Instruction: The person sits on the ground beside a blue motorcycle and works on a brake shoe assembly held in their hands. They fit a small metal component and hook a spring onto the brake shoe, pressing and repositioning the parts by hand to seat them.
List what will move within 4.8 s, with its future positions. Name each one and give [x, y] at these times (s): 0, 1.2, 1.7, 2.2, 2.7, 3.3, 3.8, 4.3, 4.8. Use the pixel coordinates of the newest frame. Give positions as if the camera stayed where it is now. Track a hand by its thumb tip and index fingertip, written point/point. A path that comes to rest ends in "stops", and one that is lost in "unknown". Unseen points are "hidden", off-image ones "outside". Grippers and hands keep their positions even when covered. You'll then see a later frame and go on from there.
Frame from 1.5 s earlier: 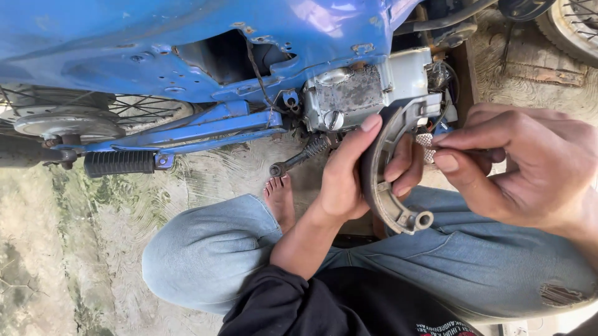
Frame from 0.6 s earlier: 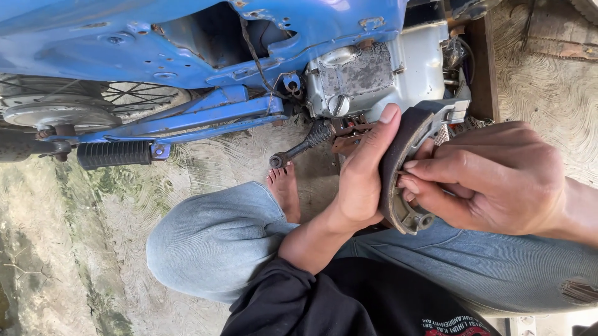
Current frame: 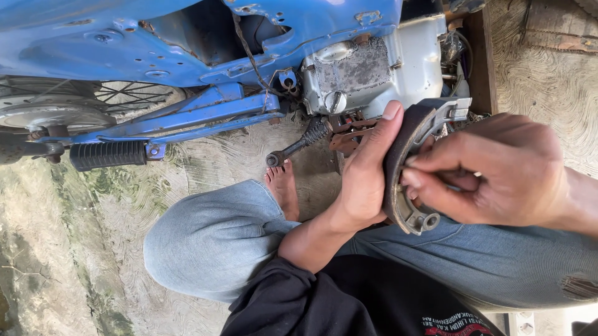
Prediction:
curved metal brake shoe: [397, 166] [403, 167] [402, 165] [403, 165] [402, 165] [408, 164] [409, 162] stops
small thin metal piece: [405, 167] [413, 165] [412, 160] [412, 167] [408, 173] [411, 179] [415, 167] [417, 155] [424, 141]
left hand: [388, 108]/[429, 146] [392, 119]/[426, 160] [395, 116]/[427, 156] [396, 117]/[433, 153] [391, 121]/[432, 149] [393, 125]/[432, 163] [397, 124]/[433, 162] [394, 124]/[426, 172] [391, 125]/[421, 182]
right hand: [412, 173]/[430, 167] [418, 172]/[433, 165] [417, 162]/[434, 158] [416, 175]/[433, 169] [412, 175]/[434, 170] [414, 185]/[437, 181] [416, 176]/[440, 170] [418, 160]/[439, 157] [425, 146]/[448, 149]

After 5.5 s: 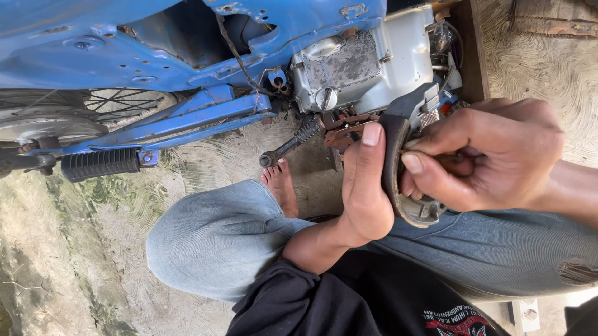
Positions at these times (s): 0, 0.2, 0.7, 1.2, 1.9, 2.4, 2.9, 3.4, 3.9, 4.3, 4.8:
small thin metal piece: [404, 151] [402, 137] [405, 129] [402, 132] [399, 138] [400, 139] [406, 146] [404, 147] [399, 151] [402, 145] [400, 157]
left hand: [370, 129]/[407, 178] [365, 131]/[405, 177] [361, 130]/[409, 175] [359, 133]/[406, 178] [362, 136]/[406, 178] [368, 138]/[408, 179] [366, 142]/[409, 185] [365, 140]/[408, 180] [366, 144]/[399, 160] [368, 135]/[408, 165] [365, 133]/[404, 165]
right hand: [407, 155]/[429, 153] [405, 143]/[427, 146] [407, 139]/[430, 141] [406, 140]/[428, 143] [403, 146]/[426, 145] [405, 146]/[424, 146] [409, 151]/[434, 154] [408, 152]/[432, 152] [403, 159]/[428, 160] [407, 152]/[430, 154] [402, 167]/[424, 161]

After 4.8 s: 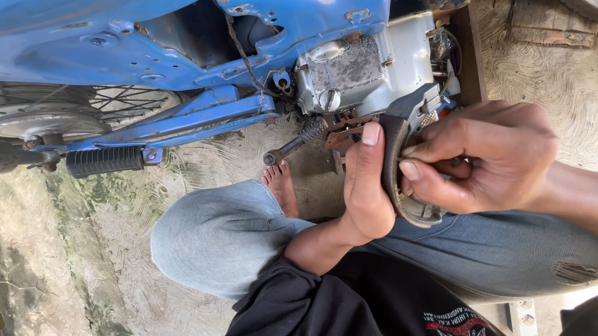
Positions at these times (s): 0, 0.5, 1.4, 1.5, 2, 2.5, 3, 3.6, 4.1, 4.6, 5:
small thin metal piece: [402, 158] [402, 156] [407, 151] [405, 145] [403, 145] [405, 154] [403, 168] [408, 161] [409, 159] [410, 157] [405, 155]
left hand: [368, 134]/[406, 166] [373, 133]/[409, 164] [374, 130]/[412, 165] [373, 127]/[412, 168] [372, 123]/[409, 167] [375, 125]/[409, 172] [382, 136]/[419, 144] [378, 127]/[415, 166] [380, 133]/[415, 160] [383, 127]/[415, 174] [381, 121]/[407, 164]
right hand: [404, 168]/[425, 162] [405, 163]/[426, 159] [410, 158]/[428, 155] [409, 154]/[430, 156] [407, 154]/[426, 152] [408, 160]/[430, 158] [406, 174]/[428, 166] [409, 167]/[435, 163] [414, 168]/[438, 164] [413, 162]/[434, 158] [408, 160]/[432, 157]

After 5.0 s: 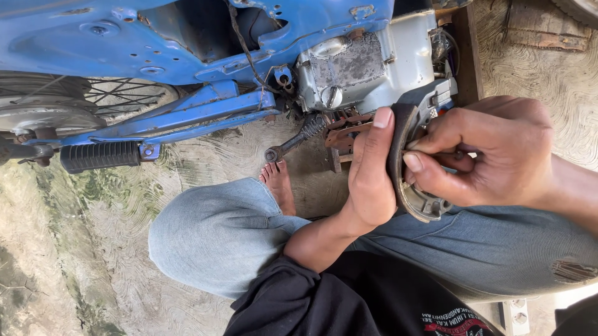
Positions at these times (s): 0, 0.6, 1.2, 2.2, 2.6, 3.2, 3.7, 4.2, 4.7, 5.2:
curved metal brake shoe: [397, 151] [396, 149] [397, 149] [379, 143] [362, 150] [363, 157] [363, 157] [364, 161] [362, 164] [368, 171]
small thin metal piece: [405, 151] [404, 150] [404, 153] [390, 169] [384, 174] [385, 185] [383, 185] [385, 195] [384, 200] [400, 198]
left hand: [381, 117]/[408, 159] [381, 113]/[418, 142] [382, 111]/[418, 146] [358, 128]/[400, 156] [338, 146]/[389, 156] [336, 155]/[389, 163] [332, 153]/[386, 167] [332, 153]/[388, 171] [321, 154]/[384, 171] [333, 132]/[390, 176]
right hand: [408, 156]/[432, 153] [408, 155]/[430, 153] [408, 160]/[429, 157] [399, 171]/[411, 170] [403, 178]/[399, 166] [397, 191]/[401, 177] [399, 194]/[399, 181] [401, 202]/[399, 187] [405, 206]/[400, 197] [517, 169]/[488, 148]

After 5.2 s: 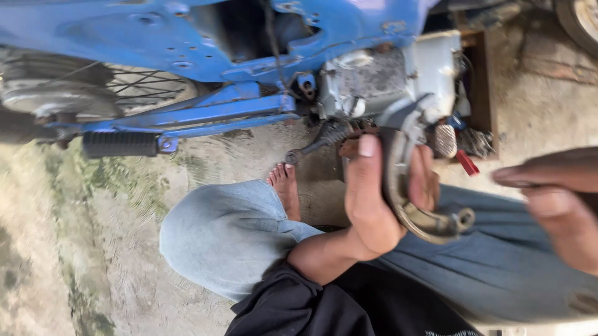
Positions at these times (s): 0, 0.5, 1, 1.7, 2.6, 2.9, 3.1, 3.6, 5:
curved metal brake shoe: [396, 185] [399, 178] [377, 167] [370, 169] [367, 172] [368, 172] [366, 166] [361, 165] [349, 169]
small thin metal piece: [419, 214] [435, 213] [449, 212] [426, 214] [405, 213] [402, 211] [397, 212] [402, 206] [411, 208]
left hand: [364, 143]/[418, 192] [375, 133]/[433, 155] [343, 119]/[388, 168] [336, 139]/[384, 182] [335, 142]/[383, 187] [335, 143]/[383, 188] [336, 135]/[378, 181] [328, 136]/[374, 180] [312, 132]/[361, 175]
right hand: [533, 195]/[505, 172] [548, 167]/[531, 162] [456, 224]/[452, 198] [429, 223]/[434, 204] [418, 221]/[431, 205] [419, 220]/[429, 208] [412, 215]/[419, 211] [417, 216]/[421, 201] [426, 221]/[432, 210]

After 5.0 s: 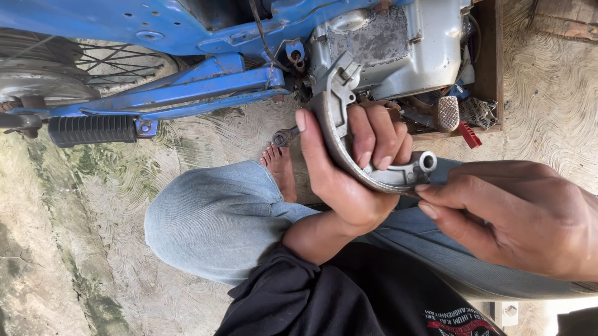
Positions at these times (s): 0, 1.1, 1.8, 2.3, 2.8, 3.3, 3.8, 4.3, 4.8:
curved metal brake shoe: [344, 154] [340, 149] [340, 149] [340, 148] [322, 158] [323, 157] [331, 159] [326, 160] [335, 162]
small thin metal piece: [413, 194] [406, 192] [400, 190] [405, 192] [410, 194] [414, 196] [402, 196] [411, 194] [411, 199]
left hand: [301, 113]/[357, 161] [299, 109]/[355, 156] [301, 109]/[355, 157] [301, 108]/[351, 155] [279, 111]/[337, 164] [279, 118]/[339, 166] [289, 123]/[346, 168] [283, 126]/[344, 169] [292, 127]/[351, 170]
right hand: [429, 207]/[437, 196] [417, 201]/[427, 186] [415, 199]/[422, 190] [422, 205]/[422, 195] [437, 209]/[419, 192] [426, 203]/[438, 198] [419, 207]/[426, 197] [425, 201]/[438, 197] [428, 205]/[440, 200]

